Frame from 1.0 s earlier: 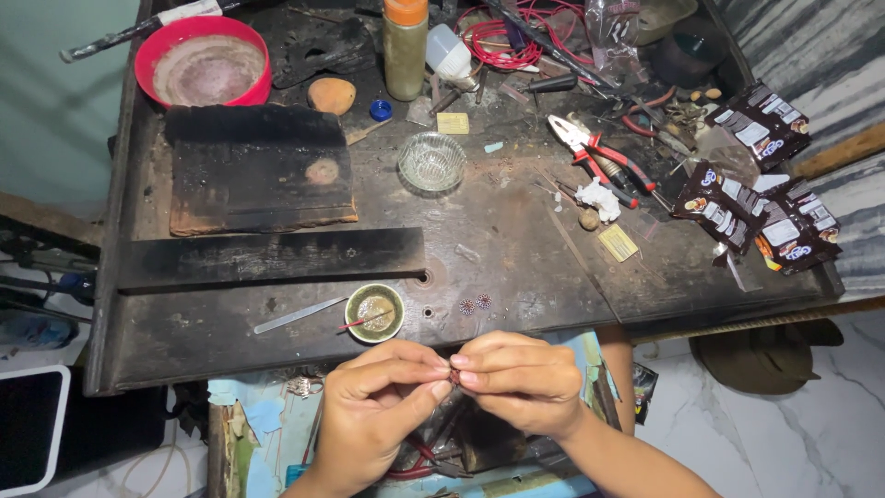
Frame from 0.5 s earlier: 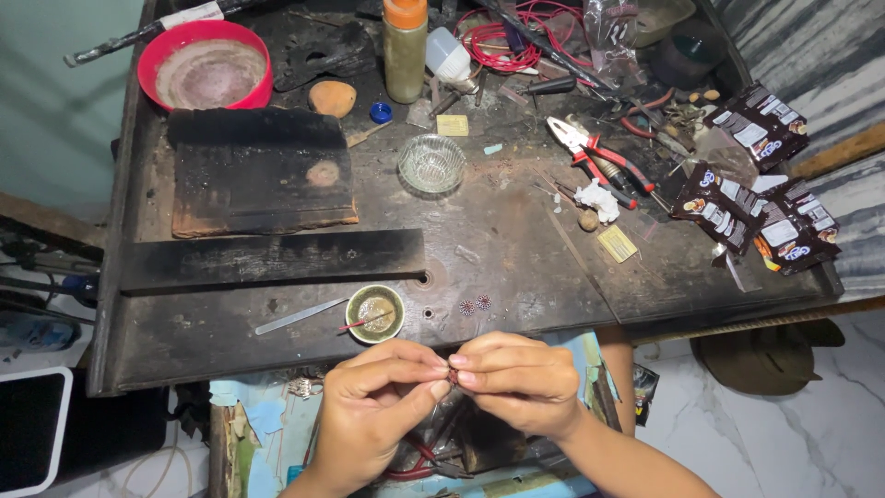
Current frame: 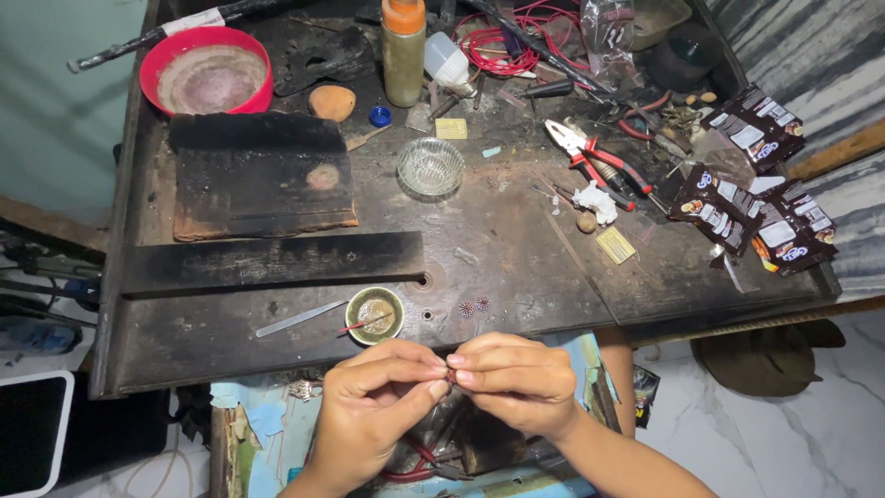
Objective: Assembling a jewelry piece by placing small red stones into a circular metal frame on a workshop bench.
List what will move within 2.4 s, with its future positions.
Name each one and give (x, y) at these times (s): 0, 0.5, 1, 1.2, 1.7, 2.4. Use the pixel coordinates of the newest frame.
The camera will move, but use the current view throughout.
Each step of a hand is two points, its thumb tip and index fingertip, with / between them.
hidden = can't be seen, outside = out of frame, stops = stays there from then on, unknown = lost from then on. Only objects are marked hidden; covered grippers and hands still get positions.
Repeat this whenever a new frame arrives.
small round metal jewelry piece with red stones: (451, 375) (458, 366) (457, 327) (452, 318) (452, 338) (445, 337)
left hand: (443, 384)/(444, 378) (444, 376)/(446, 367) (436, 337)/(437, 327) (435, 328)/(436, 321) (438, 348)/(437, 338) (434, 350)/(433, 346)
right hand: (467, 391)/(462, 377) (460, 375)/(473, 366) (460, 337)/(473, 329) (456, 328)/(469, 321) (466, 354)/(467, 338) (452, 347)/(460, 345)

